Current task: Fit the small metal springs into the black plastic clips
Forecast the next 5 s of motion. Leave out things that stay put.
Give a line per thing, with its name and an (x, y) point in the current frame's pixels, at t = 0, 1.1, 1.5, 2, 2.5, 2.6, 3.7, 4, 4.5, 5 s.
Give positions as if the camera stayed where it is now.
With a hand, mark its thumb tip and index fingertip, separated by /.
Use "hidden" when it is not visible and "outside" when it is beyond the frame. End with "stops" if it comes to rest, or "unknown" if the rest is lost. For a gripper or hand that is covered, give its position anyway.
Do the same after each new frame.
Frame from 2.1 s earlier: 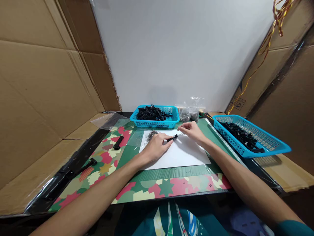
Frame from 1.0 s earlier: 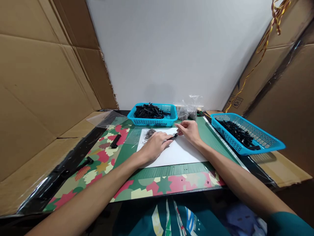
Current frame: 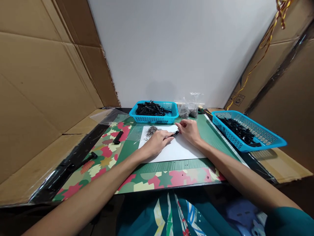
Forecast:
black plastic clip: (174, 134) (173, 128) (173, 127) (215, 133) (258, 138) (262, 133) hidden hidden hidden hidden
left hand: (174, 137)/(177, 137) (172, 133)/(175, 128) (170, 132)/(173, 125) (212, 136)/(213, 135) (255, 139)/(257, 138) (256, 136)/(260, 134) (139, 108)/(142, 106) (147, 108)/(146, 105) (148, 98)/(147, 98) (154, 115)/(155, 116)
right hand: (175, 123)/(180, 130) (181, 115)/(181, 121) (177, 121)/(177, 127) (174, 123)/(175, 127) (172, 122)/(174, 128) (172, 122)/(173, 127) (173, 124)/(171, 127) (171, 125)/(170, 129) (180, 115)/(175, 114) (177, 125)/(176, 127)

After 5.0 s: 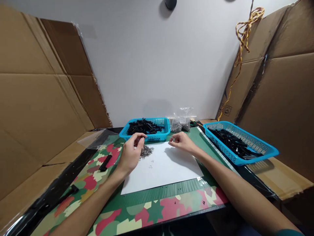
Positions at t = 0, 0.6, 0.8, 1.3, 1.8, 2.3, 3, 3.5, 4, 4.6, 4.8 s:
small metal spring: hidden hidden hidden hidden hidden (157, 162) (158, 161) (160, 152) stops
left hand: (145, 137)/(147, 138) (150, 142)/(150, 141) (151, 143)/(152, 143) (152, 145)/(153, 144) (152, 146)/(154, 145) (153, 147)/(154, 146) (154, 148)/(156, 148) (159, 153)/(159, 152) (160, 153)/(159, 157) (159, 151)/(157, 156) (159, 151)/(156, 157)
right hand: (170, 144)/(170, 146) (155, 162)/(156, 163) (156, 161)/(158, 163) (158, 164)/(158, 165) (158, 161)/(159, 163) (158, 162)/(160, 165) (159, 162)/(162, 164) (158, 154)/(164, 156) stops

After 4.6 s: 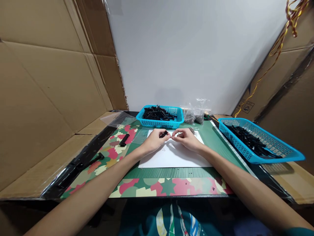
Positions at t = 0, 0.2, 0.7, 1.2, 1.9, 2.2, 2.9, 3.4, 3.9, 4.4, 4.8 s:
black plastic clip: (163, 134) (163, 134) (164, 132) (164, 132) (171, 133) (171, 133) (173, 130) (174, 128) stops
left hand: (172, 134)/(169, 139) (172, 134)/(169, 140) (174, 133)/(169, 137) (174, 133)/(170, 137) (173, 142)/(177, 131) (173, 140)/(176, 130) (174, 132)/(173, 126) (174, 130)/(178, 127) stops
right hand: (171, 138)/(173, 139) (171, 136)/(174, 138) (174, 135)/(174, 137) (172, 134)/(174, 137) (176, 131)/(177, 134) (175, 135)/(174, 137) (176, 136)/(174, 137) (177, 134)/(173, 135) (178, 135)/(172, 137) stops

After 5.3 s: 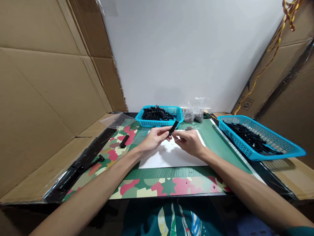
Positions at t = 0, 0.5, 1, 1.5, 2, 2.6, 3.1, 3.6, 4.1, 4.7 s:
black plastic clip: (173, 128) (173, 129) (170, 134) (170, 135) (172, 139) (173, 141) (173, 138) (172, 137) (173, 138) (166, 128)
left hand: (172, 133)/(176, 128) (171, 130)/(176, 129) (171, 128)/(174, 137) (173, 138)/(172, 133) (169, 141)/(172, 139) (172, 143)/(173, 144) (171, 139)/(172, 141) (171, 140)/(171, 142) (172, 140)/(172, 141) (167, 130)/(165, 129)
right hand: (178, 136)/(173, 139) (175, 134)/(172, 135) (174, 134)/(171, 134) (176, 136)/(172, 136) (177, 133)/(172, 136) (170, 131)/(175, 135) (168, 128)/(173, 133) (169, 131)/(173, 134) (170, 129)/(174, 133) (189, 128)/(188, 131)

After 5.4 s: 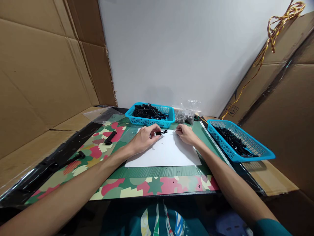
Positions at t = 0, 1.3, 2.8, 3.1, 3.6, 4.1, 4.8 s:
black plastic clip: (161, 133) (164, 137) (158, 134) (162, 136) (163, 140) stops
thin metal pin: hidden (171, 133) (164, 134) (166, 135) (170, 137) hidden hidden
left hand: (161, 135)/(160, 133) (163, 140)/(164, 138) (164, 133)/(163, 137) (165, 135)/(165, 136) (165, 143)/(168, 139) (166, 144)/(168, 138) (166, 144)/(170, 141)
right hand: (178, 131)/(176, 133) (173, 135)/(170, 135) (163, 134)/(165, 138) (166, 133)/(167, 136) (171, 137)/(171, 140) stops

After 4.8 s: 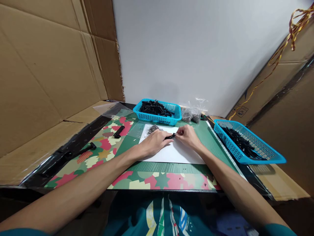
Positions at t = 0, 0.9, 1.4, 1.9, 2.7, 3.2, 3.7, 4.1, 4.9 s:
black plastic clip: (170, 137) (169, 136) (170, 136) (171, 137) (170, 136) (169, 133) (234, 135) hidden hidden
left hand: (173, 140)/(176, 138) (171, 137)/(173, 134) (173, 138)/(175, 136) (172, 139)/(175, 135) (172, 138)/(175, 139) (171, 135)/(174, 133) (237, 137)/(242, 135) (263, 148)/(262, 148) (166, 106)/(166, 106)
right hand: (178, 135)/(176, 137) (176, 132)/(175, 134) (175, 127)/(177, 130) (175, 125)/(178, 130) (173, 126)/(179, 132) (174, 123)/(178, 129) (169, 121)/(176, 127) (170, 122)/(175, 127) (171, 124)/(173, 132)

